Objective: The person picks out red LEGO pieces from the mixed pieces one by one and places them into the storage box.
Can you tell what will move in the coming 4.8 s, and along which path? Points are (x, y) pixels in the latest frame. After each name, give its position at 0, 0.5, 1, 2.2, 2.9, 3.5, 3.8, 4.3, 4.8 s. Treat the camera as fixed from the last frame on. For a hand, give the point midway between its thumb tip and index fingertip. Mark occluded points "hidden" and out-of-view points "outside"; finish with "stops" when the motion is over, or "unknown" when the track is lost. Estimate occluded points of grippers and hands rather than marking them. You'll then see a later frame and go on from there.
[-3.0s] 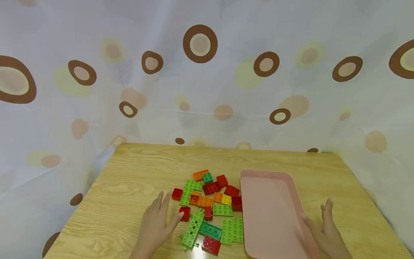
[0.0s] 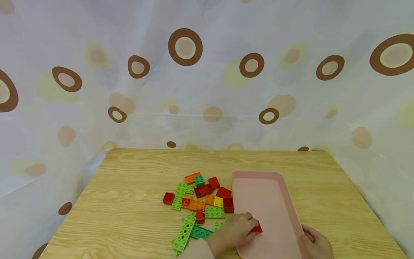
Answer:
tall dark red square LEGO brick: (228, 206) (228, 206) (231, 206) (223, 193) (249, 196) (249, 202) stops
left hand: (259, 227) (257, 231) (244, 199) (230, 191) (253, 193) (251, 198) (251, 196) (224, 193) (212, 209)

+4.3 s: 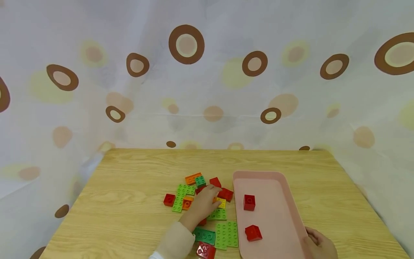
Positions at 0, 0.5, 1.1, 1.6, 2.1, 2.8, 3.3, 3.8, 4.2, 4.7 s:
small red LEGO brick: (202, 222) (204, 214) (203, 219) (207, 217) (236, 216) (251, 215) stops
long dark red LEGO brick: (201, 189) (201, 189) (201, 189) (201, 189) (201, 189) (201, 189) (201, 189) (201, 189) (212, 190) (210, 191)
left hand: (226, 194) (214, 210) (211, 217) (216, 214) (242, 213) (253, 212) (251, 211) (251, 210) (220, 189) (213, 187)

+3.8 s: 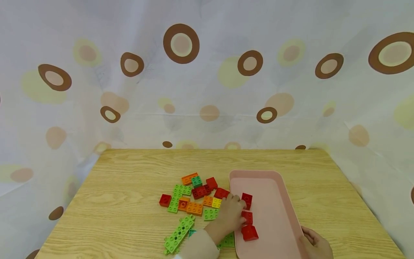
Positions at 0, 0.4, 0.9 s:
left hand: (247, 209) (216, 189) (209, 187)

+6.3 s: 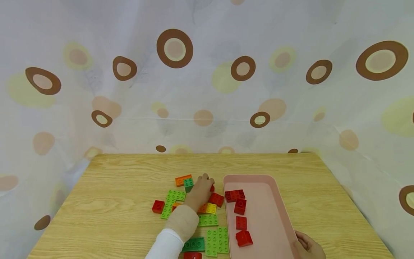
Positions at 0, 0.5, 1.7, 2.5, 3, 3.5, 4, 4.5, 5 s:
smooth-sided red LEGO brick: (212, 189) (218, 185) (262, 212) (263, 227) (262, 228) (258, 222) stops
left hand: (218, 185) (224, 182) (265, 210) (266, 222) (266, 221) (263, 217) (232, 202) (209, 200) (181, 197)

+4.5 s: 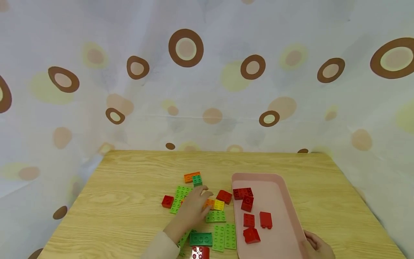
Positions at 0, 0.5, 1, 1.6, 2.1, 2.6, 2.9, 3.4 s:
red square LEGO brick: (168, 201) (168, 201) (169, 201) (169, 200) (172, 194) (186, 193) (195, 192) (203, 193)
left hand: (217, 197) (190, 193) (180, 195) (180, 196) (182, 191) (196, 189) (204, 189) (212, 189)

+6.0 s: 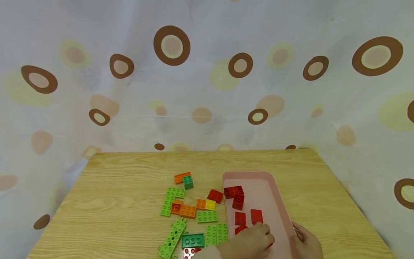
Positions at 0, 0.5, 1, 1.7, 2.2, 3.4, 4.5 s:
red rounded LEGO brick: (215, 196) (215, 196) (215, 196) (215, 196) (215, 196) (220, 197) (221, 189)
left hand: (274, 242) (276, 248) (276, 250) (276, 251) (262, 212) (225, 195) (226, 188)

